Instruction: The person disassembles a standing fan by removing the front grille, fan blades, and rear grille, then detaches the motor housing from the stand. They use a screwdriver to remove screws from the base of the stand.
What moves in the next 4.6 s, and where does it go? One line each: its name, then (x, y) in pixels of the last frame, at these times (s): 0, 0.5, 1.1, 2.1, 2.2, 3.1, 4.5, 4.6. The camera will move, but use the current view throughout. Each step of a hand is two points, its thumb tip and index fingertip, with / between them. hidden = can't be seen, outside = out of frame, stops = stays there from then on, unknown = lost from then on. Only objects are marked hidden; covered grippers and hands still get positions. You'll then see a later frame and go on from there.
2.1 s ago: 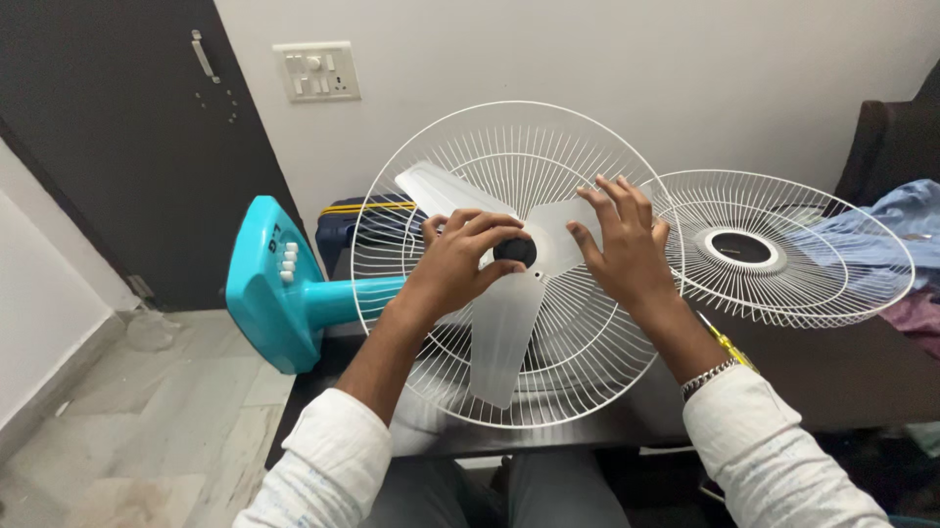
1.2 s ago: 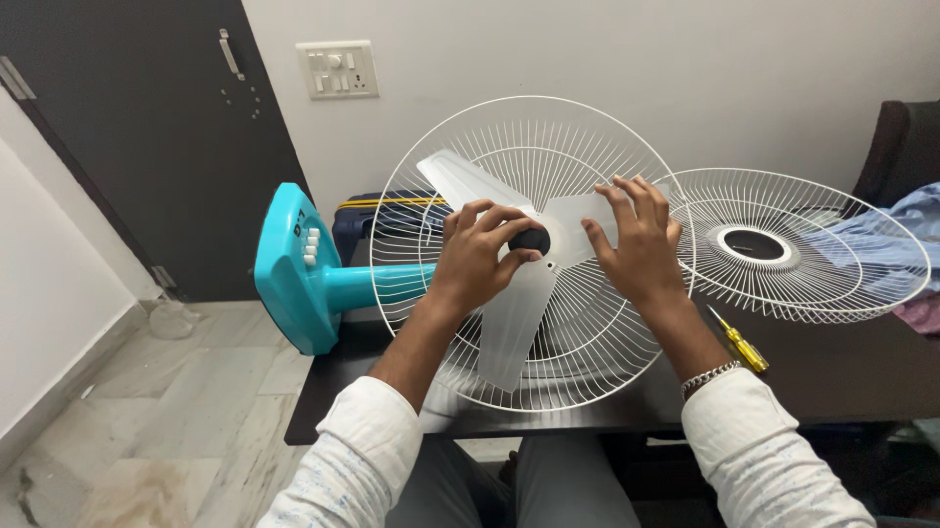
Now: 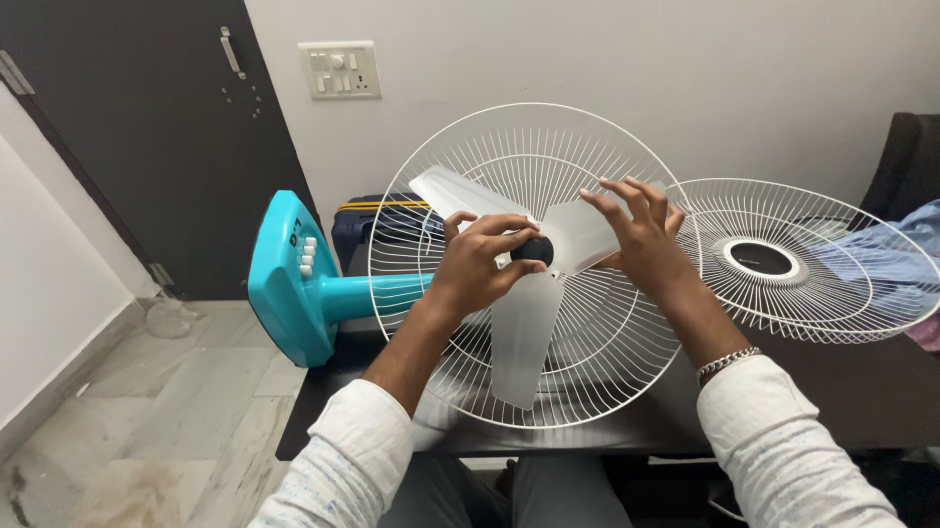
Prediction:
left hand: (544, 272)/(537, 241) (534, 278)/(551, 244) (558, 256)/(536, 232) (557, 278)/(548, 230) (561, 279)/(541, 227) (540, 281)/(563, 247) (555, 260)/(522, 239) (551, 261)/(527, 239)
right hand: (587, 270)/(585, 199) (589, 264)/(582, 196) (587, 267)/(585, 194) (591, 264)/(582, 193) (589, 264)/(578, 194) (594, 251)/(561, 186) stops

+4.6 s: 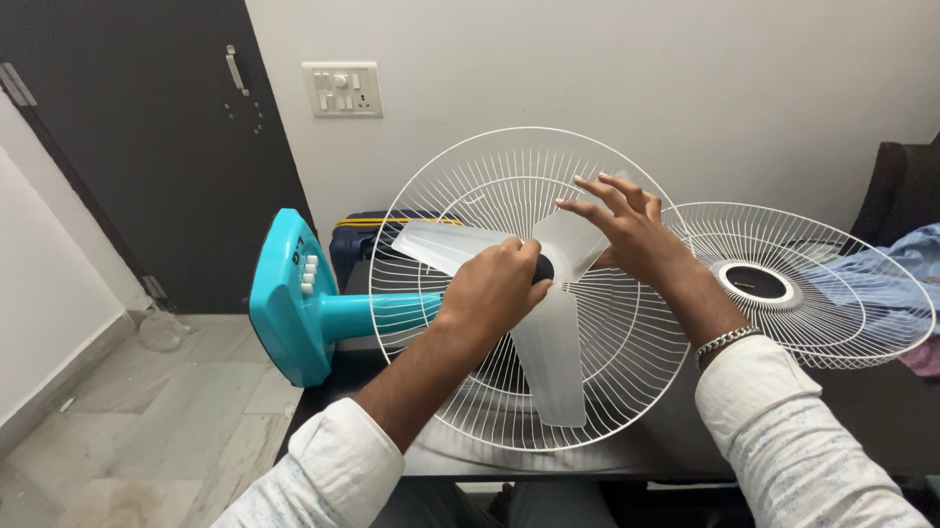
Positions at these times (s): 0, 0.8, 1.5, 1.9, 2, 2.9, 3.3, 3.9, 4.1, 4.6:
left hand: (549, 285)/(526, 263) (558, 286)/(529, 252) (520, 282)/(569, 267) (546, 288)/(522, 263) (539, 289)/(538, 265) (540, 292)/(547, 264) (560, 302)/(535, 265) (554, 296)/(546, 249) (545, 297)/(572, 274) (539, 293)/(550, 269)

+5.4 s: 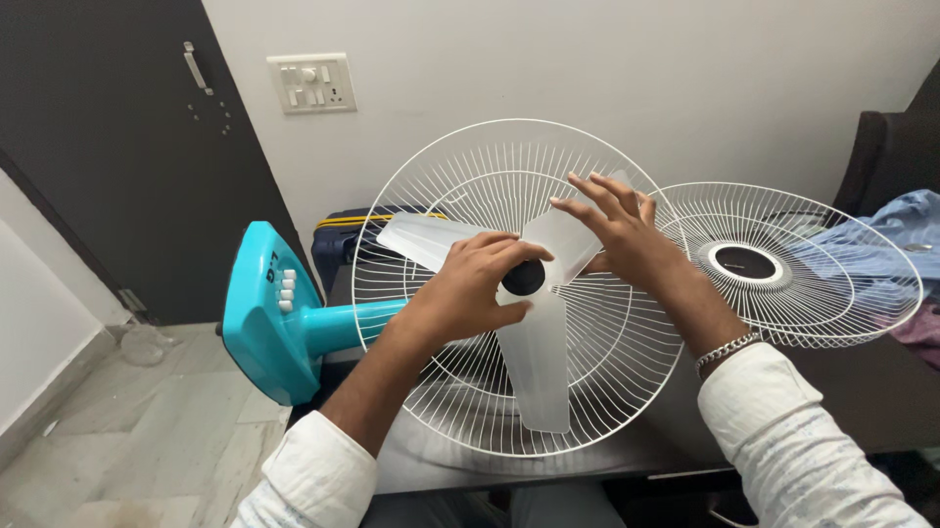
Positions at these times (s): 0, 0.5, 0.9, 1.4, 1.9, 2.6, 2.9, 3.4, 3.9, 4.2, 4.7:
black blade cap: (523, 276) (519, 274) (523, 277) (524, 276) (521, 274) (528, 276) (529, 275) (531, 272) (531, 278) (508, 273) (418, 298)
left hand: (523, 312)/(546, 259) (515, 303)/(531, 261) (503, 318)/(545, 255) (505, 305)/(551, 255) (523, 301)/(530, 253) (531, 298)/(526, 252) (513, 295)/(548, 272) (544, 302)/(541, 253) (517, 299)/(559, 272) (516, 303)/(539, 263) (437, 307)/(437, 276)
right hand: (576, 283)/(555, 208) (576, 282)/(555, 207) (577, 280)/(554, 206) (575, 281)/(553, 205) (574, 280)/(553, 207) (577, 282)/(553, 208) (577, 281)/(554, 206) (576, 280)/(555, 206) (573, 279)/(556, 204) (572, 279)/(557, 201) (591, 279)/(586, 220)

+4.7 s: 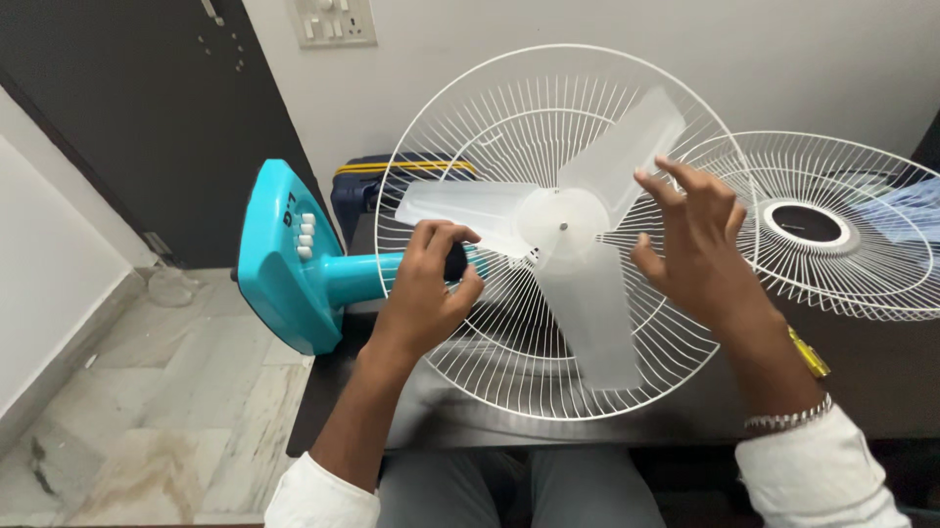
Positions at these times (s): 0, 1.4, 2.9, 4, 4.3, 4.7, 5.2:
black blade cap: (452, 261) (424, 254) (576, 273) (668, 276) (763, 285) (849, 336) (931, 261)
translucent three-blade fan propeller: (562, 227) (563, 229) outside (826, 216) (818, 220) stops
left hand: (472, 272)/(473, 238) (443, 278)/(444, 200) (603, 270)/(590, 242) (659, 301)/(664, 248) (736, 305)/(760, 243) (816, 354)/(868, 302) (753, 348)/(762, 313)
right hand: (641, 244)/(644, 178) (591, 341)/(646, 259) (939, 238)/outside (827, 229)/(886, 200) (774, 309)/(794, 256) (801, 341)/(806, 297) (900, 288)/(908, 239)

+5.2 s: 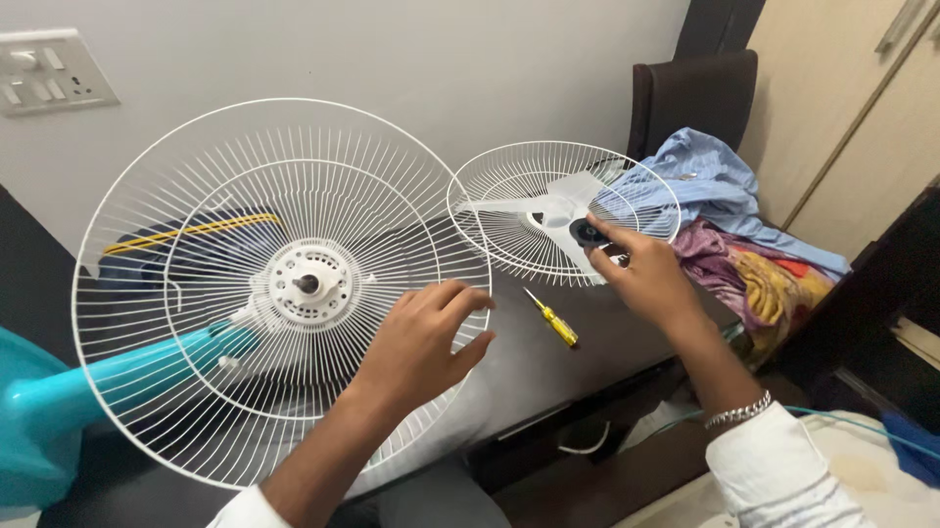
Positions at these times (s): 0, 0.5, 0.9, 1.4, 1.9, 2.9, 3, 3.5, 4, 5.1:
black blade cap: (589, 233) (543, 245) (543, 256) hidden hidden (538, 252) stops
white grille lock nut: (311, 283) (311, 283) (311, 283) (311, 283) (311, 283) (311, 283) (311, 283) (311, 283) (311, 283) (333, 281)
left hand: (490, 338)/(489, 306) (462, 348)/(455, 327) (446, 319)/(435, 305) (320, 291)/(311, 273) (99, 322)/(58, 324) (106, 332)/(93, 313) (106, 332)/(96, 313) (98, 336)/(88, 319) (111, 335)/(76, 312) (354, 293)/(327, 267)
right hand: (593, 256)/(590, 216) (545, 252)/(541, 243) (541, 268)/(541, 249) (520, 230)/(518, 221) (480, 274)/(489, 255) (480, 297)/(468, 269) (480, 296)/(470, 266) (485, 304)/(473, 270) (489, 297)/(475, 270) (364, 252)/(349, 210)

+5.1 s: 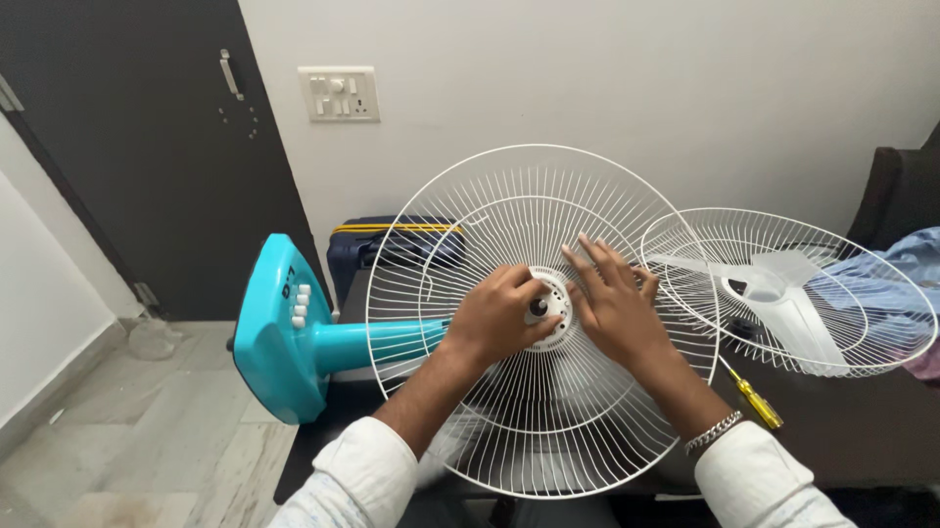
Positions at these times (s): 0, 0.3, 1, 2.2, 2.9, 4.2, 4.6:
left hand: (559, 322)/(541, 293) (560, 318)/(537, 299) (533, 333)/(545, 291) (539, 336)/(544, 278) (536, 337)/(537, 278) (535, 322)/(518, 298) (541, 343)/(526, 282)
right hand: (571, 287)/(566, 248) (570, 295)/(566, 259) (559, 342)/(556, 281) (541, 346)/(555, 276) (557, 309)/(549, 284) (542, 342)/(558, 284) (556, 319)/(554, 294)

